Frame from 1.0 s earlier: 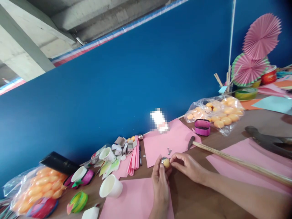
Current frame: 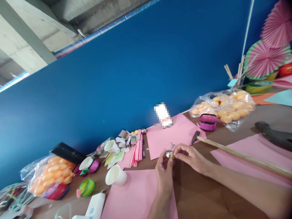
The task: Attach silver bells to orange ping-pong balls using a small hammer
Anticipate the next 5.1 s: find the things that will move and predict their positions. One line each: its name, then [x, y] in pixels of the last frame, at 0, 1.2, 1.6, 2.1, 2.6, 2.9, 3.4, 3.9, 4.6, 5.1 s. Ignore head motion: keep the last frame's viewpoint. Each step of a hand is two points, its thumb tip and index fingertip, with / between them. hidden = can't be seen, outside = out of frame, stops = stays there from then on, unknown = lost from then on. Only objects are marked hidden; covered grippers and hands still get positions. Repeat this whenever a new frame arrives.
right hand: [176, 153]/[176, 156] [176, 155]/[176, 158] [175, 155]/[177, 159] [176, 156]/[177, 159] [176, 157]/[177, 160] [176, 156]/[177, 160] [176, 157]/[178, 160] [176, 157]/[176, 159] [175, 154]/[175, 154] [174, 158]/[172, 152]

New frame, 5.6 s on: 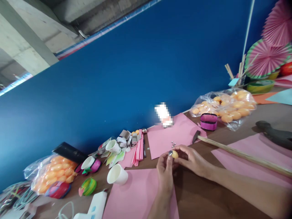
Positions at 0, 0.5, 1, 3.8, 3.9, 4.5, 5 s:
small hammer with light wooden handle: [237, 153] [237, 153] [237, 153] hidden [216, 169] [211, 168] [209, 170]
left hand: [170, 156]/[171, 153] [172, 158]/[170, 149] [169, 156]/[166, 149] [177, 159]/[169, 148] stops
right hand: [175, 159]/[173, 151] [175, 160]/[172, 154] [180, 148]/[175, 144] unknown

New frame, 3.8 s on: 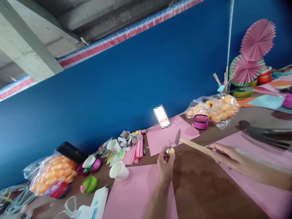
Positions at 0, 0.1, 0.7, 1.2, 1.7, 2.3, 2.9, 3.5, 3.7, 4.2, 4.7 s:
orange ball with silver studs: [170, 151] [170, 152] [170, 152] [170, 152] [170, 152] [168, 152] [167, 151] [165, 150] stops
small hammer with light wooden handle: hidden [203, 154] [200, 154] [199, 157] [198, 155] [199, 153] [199, 153] [198, 153] [197, 156] [197, 155] [193, 160]
left hand: [174, 154]/[167, 145] [174, 154]/[167, 145] [174, 154]/[167, 145] [174, 154]/[167, 145] [173, 154]/[167, 145] [172, 154]/[165, 145] [169, 152]/[166, 146] [165, 151]/[168, 149] [165, 151]/[168, 149] [164, 151]/[168, 149] [161, 151]/[165, 151]

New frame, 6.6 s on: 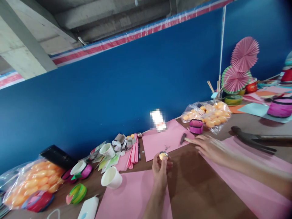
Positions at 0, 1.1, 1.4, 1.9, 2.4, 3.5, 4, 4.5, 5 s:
orange ball with silver studs: [163, 156] [163, 156] [164, 156] [168, 156] stops
small hammer with light wooden handle: [196, 142] [216, 150] stops
left hand: [165, 156]/[164, 153] [165, 155]/[163, 152] [167, 157]/[162, 151] [171, 159]/[165, 150] [172, 159]/[165, 150] [173, 160]/[168, 152] [173, 160]/[171, 152] [172, 161]/[171, 153] [172, 160]/[166, 150]
right hand: [198, 145]/[189, 140] [171, 146]/[169, 149] [171, 147]/[171, 149] [172, 154]/[172, 156] [172, 156]/[173, 160] [172, 158]/[173, 161] [172, 158]/[173, 160] [173, 158]/[174, 158] [172, 154]/[173, 156]

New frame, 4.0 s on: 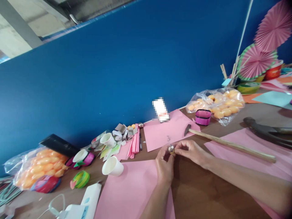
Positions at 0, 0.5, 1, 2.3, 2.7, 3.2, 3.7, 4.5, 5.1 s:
orange ball with silver studs: [172, 150] [171, 150] [171, 149] [169, 149] [167, 150] [166, 148] [167, 148] [170, 149] [167, 147]
small hammer with light wooden handle: [226, 143] [226, 143] [226, 143] [226, 143] [226, 143] [221, 141] [203, 145] [202, 151] [201, 156]
left hand: [176, 152]/[174, 144] [175, 153]/[174, 145] [175, 152]/[169, 141] [168, 149]/[169, 143] [168, 149]/[167, 144] [172, 150]/[164, 143] [171, 150]/[165, 143] [174, 152]/[167, 143] [170, 149]/[169, 144]
right hand: [175, 150]/[176, 151] [175, 150]/[176, 150] [175, 146]/[176, 148] [174, 152]/[169, 144] [174, 158]/[164, 148] [216, 141]/[210, 136] [213, 149]/[201, 143] unknown

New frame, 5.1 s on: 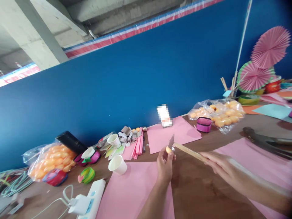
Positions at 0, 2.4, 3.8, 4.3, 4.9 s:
small hammer with light wooden handle: [200, 157] [221, 147] stops
left hand: [172, 151]/[171, 147] [168, 150]/[165, 146] stops
right hand: [211, 163]/[200, 155] [174, 140]/[172, 142] [172, 139]/[170, 139] [175, 146]/[175, 146] [176, 146]/[177, 148]

